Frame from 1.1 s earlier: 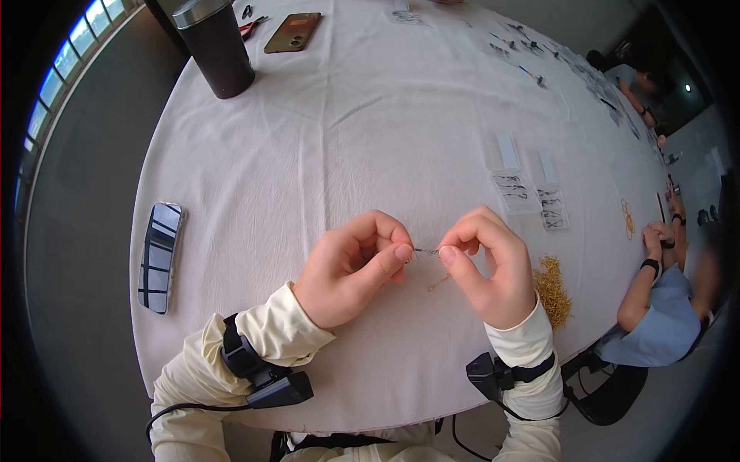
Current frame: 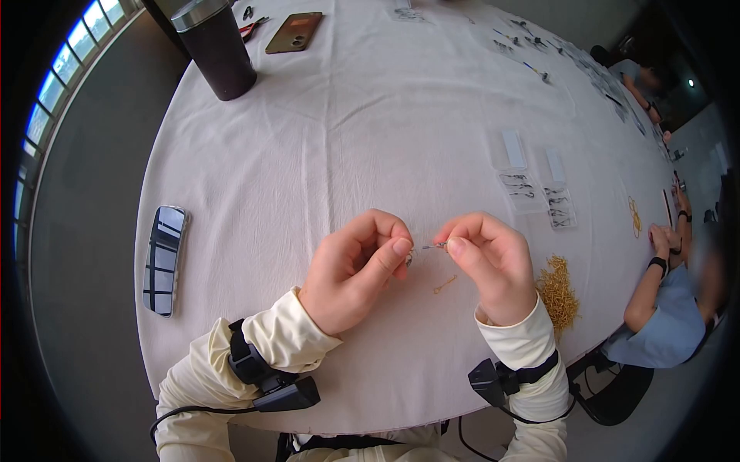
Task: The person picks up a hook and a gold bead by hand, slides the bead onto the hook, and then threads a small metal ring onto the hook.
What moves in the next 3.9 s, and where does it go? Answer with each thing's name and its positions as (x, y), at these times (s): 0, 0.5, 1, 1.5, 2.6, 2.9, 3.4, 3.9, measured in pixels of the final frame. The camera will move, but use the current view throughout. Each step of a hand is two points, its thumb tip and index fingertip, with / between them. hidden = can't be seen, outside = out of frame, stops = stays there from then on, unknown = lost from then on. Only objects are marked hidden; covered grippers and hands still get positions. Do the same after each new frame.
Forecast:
small metal hook assembly: (427, 247) (422, 256) (419, 244) (420, 248) (416, 258) (418, 254) (418, 249) (416, 243)
left hand: (407, 244)/(407, 247) (400, 234)/(400, 244) (396, 234)/(396, 241) (401, 237)/(397, 243) (406, 250)/(405, 250) (407, 246)/(407, 250) (403, 251)/(397, 249) (404, 255)/(396, 248)
right hand: (449, 244)/(445, 246) (443, 255)/(440, 258) (441, 245)/(443, 251) (433, 252)/(435, 251) (425, 259)/(435, 257) (427, 255)/(437, 258) stops

